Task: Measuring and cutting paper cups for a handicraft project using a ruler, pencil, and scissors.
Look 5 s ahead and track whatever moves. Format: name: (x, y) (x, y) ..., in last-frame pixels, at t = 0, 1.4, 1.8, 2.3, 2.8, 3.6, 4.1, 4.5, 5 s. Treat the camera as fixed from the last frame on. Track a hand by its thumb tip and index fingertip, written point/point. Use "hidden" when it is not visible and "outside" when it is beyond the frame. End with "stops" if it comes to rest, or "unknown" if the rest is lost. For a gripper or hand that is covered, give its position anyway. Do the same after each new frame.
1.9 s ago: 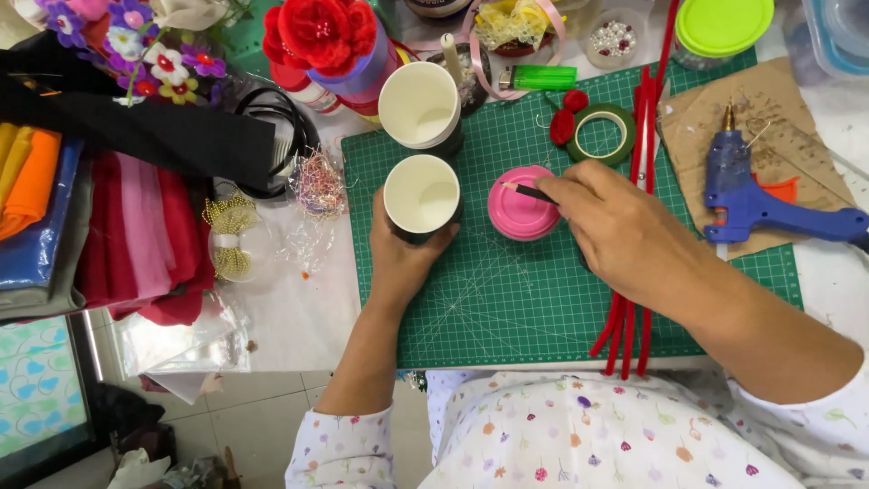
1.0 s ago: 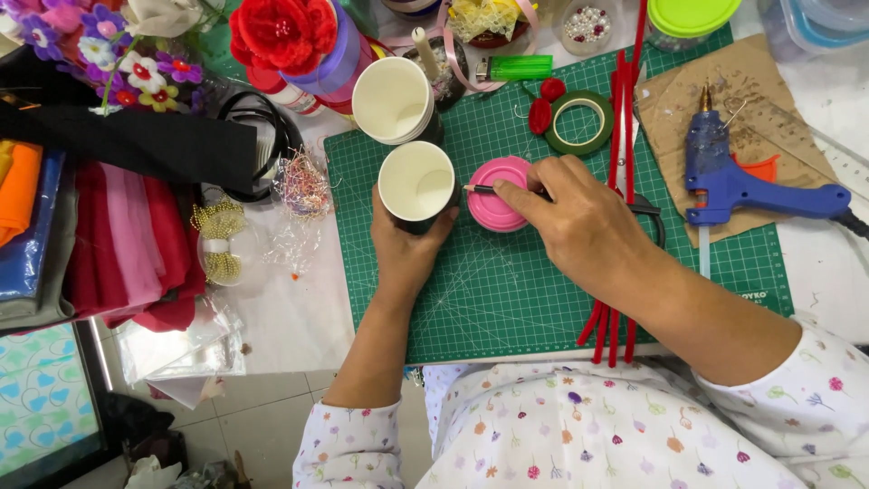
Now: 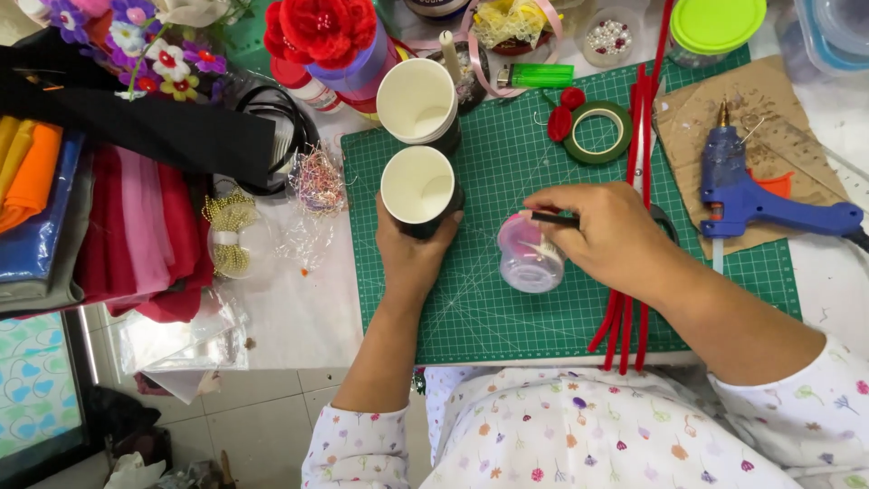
black pencil: (570, 221) (568, 233) (563, 236) (626, 203) (743, 51) outside (676, 241) (551, 256) (563, 216)
clear jar with pink lid: (531, 254) (515, 222) (515, 216) (539, 242) (612, 123) (747, 4) (734, 18) stops
clear jar with green lid: (714, 24) (714, 24) (714, 24) (714, 24) (699, 18) (864, 84) (634, 184) (506, 211) (505, 209)
left hand: (460, 215)/(399, 175) (463, 219)/(411, 178) (448, 292)/(336, 242) (569, 288)/(506, 206) (637, 160)/(592, 62) (757, 39)/outside (542, 158)/(555, 134) (402, 281)/(390, 283) (455, 243)/(389, 196)
right hand: (542, 221)/(524, 202) (505, 253)/(521, 187) (503, 244)/(508, 189) (571, 214)/(572, 173) (719, 48)/(718, 38) (865, 127)/outside (648, 222)/(654, 215) (526, 241)/(520, 242) (542, 212)/(519, 207)

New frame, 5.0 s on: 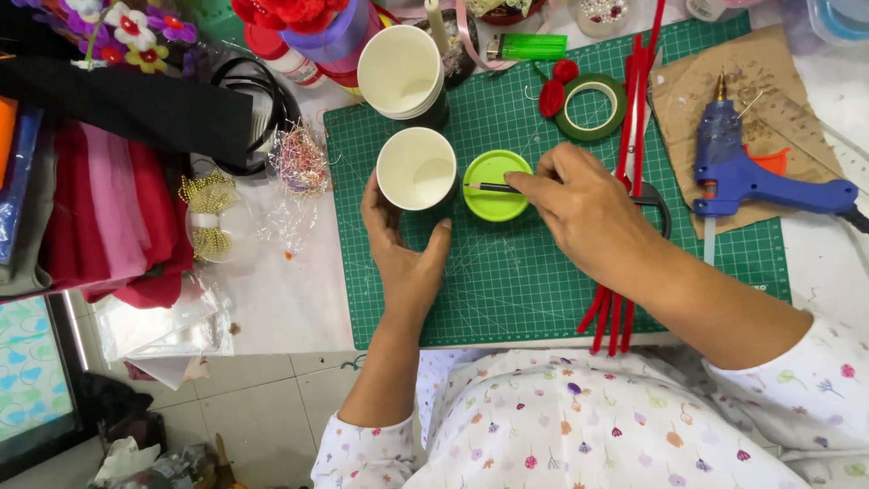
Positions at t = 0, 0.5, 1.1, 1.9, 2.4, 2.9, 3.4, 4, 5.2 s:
black paper coffee cup: (417, 173) (413, 174) (401, 177) stops
black pencil: (557, 193) (544, 196) (559, 204) (610, 158) (672, 108) (770, 7) outside outside outside
clear jar with pink lid: (711, 5) (711, 5) (711, 5) (711, 5) (711, 5) outside outside outside outside
clear jar with green lid: (498, 186) (498, 186) (499, 185) (572, 156) (588, 141) (624, 52) (681, 19) hidden outside
left hand: (445, 222)/(375, 173) (455, 202)/(392, 158) (443, 200)/(374, 166) (383, 244)/(327, 254) (625, 180)/(572, 102) (660, 82)/(598, 19) (687, 61)/outside outside (396, 269)/(358, 241)
right hand: (535, 189)/(512, 184) (522, 190)/(504, 186) (504, 222)/(514, 161) (559, 203)/(573, 106) (601, 140)/(621, 77) outside outside (724, 16)/outside outside

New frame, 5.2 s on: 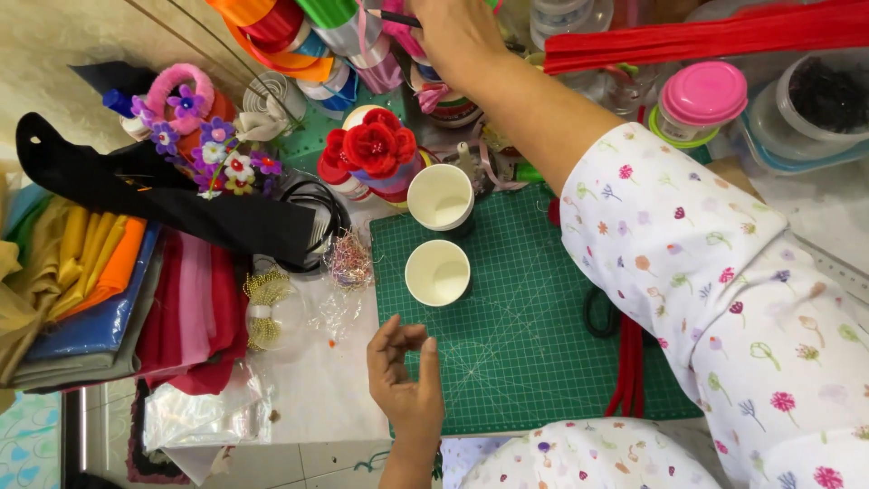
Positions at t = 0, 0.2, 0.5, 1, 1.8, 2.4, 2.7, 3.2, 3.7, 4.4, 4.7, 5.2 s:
black pencil: (413, 22) (414, 14) (415, 17) (582, 148) (550, 275) (524, 280) stops
small fuzzy pink pot: (405, 33) (398, 28) (400, 25) (534, 163) (507, 279) stops
left hand: (427, 342)/(396, 318) (347, 294)/(301, 280) (300, 19)/outside (288, 209)/(229, 187) (463, 301)/(404, 243) (476, 287)/(423, 252) (477, 287)/(424, 251) (471, 291)/(430, 260) (472, 291)/(432, 264) stops
right hand: (419, 26)/(418, 23) (418, 21)/(418, 30) (430, 27)/(423, 37) (558, 185)/(543, 166) (546, 284)/(529, 256) (541, 284)/(518, 282) (542, 283)/(519, 281) (537, 283)/(521, 284) stops

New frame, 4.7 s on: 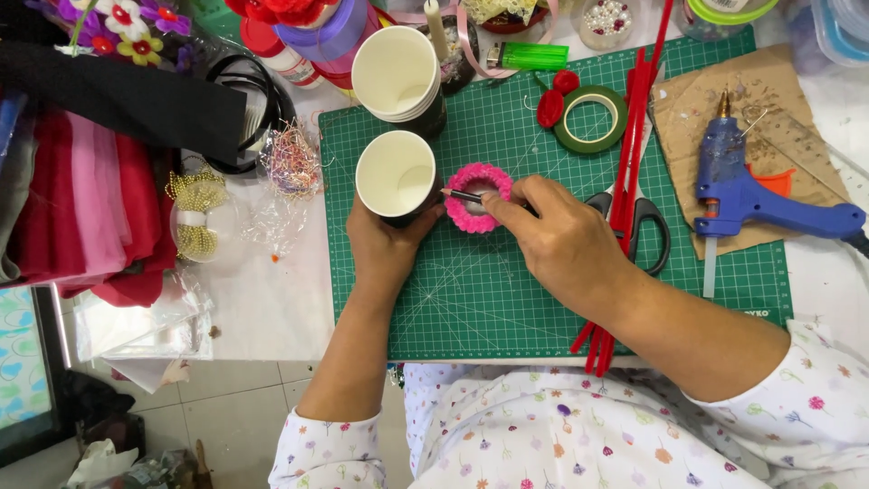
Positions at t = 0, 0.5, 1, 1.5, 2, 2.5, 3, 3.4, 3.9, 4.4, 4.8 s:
left hand: (443, 210)/(389, 176) (445, 210)/(391, 177) (444, 216)/(394, 183) (437, 221)/(384, 175) (444, 206)/(379, 165) (442, 218)/(386, 170) (445, 214)/(375, 165) (441, 225)/(386, 178) (455, 219)/(382, 165) stops

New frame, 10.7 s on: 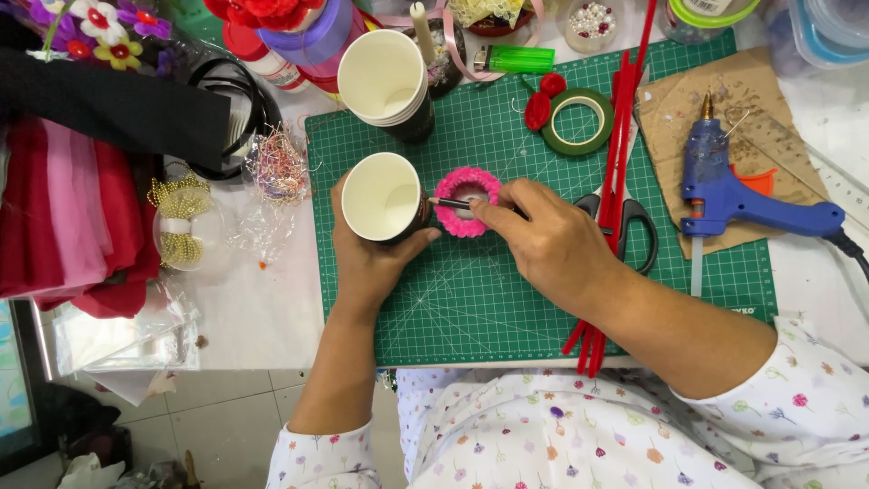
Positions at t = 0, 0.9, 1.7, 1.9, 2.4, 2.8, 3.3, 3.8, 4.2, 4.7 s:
black paper coffee cup: (384, 200) (384, 199) (388, 210) (379, 209) (350, 200) (339, 205) (391, 129) (448, 160) (471, 153) (485, 164)
black pencil: (486, 209) (487, 209) (485, 210) (484, 206) (521, 190) (611, 237) (611, 237) hidden hidden hidden
small fuzzy pink pot: (467, 202) (467, 202) (467, 202) (467, 202) (467, 202) (462, 194) (492, 194) (488, 223) (488, 223) hidden
left hand: (432, 230)/(363, 167) (433, 230)/(362, 173) (425, 239)/(374, 177) (416, 242)/(366, 185) (384, 232)/(324, 189) (326, 244)/(346, 182) (348, 159)/(413, 103) (401, 156)/(490, 139) (458, 182)/(454, 117) (513, 217)/(478, 145)
right hand: (494, 213)/(484, 217) (495, 212)/(484, 217) (499, 209)/(485, 215) (501, 205)/(476, 201) (524, 184)/(513, 157) (474, 218)/(474, 183) (505, 209)/(503, 188) (528, 189)/(522, 159) (545, 172)/(535, 153) (532, 186)/(527, 159)

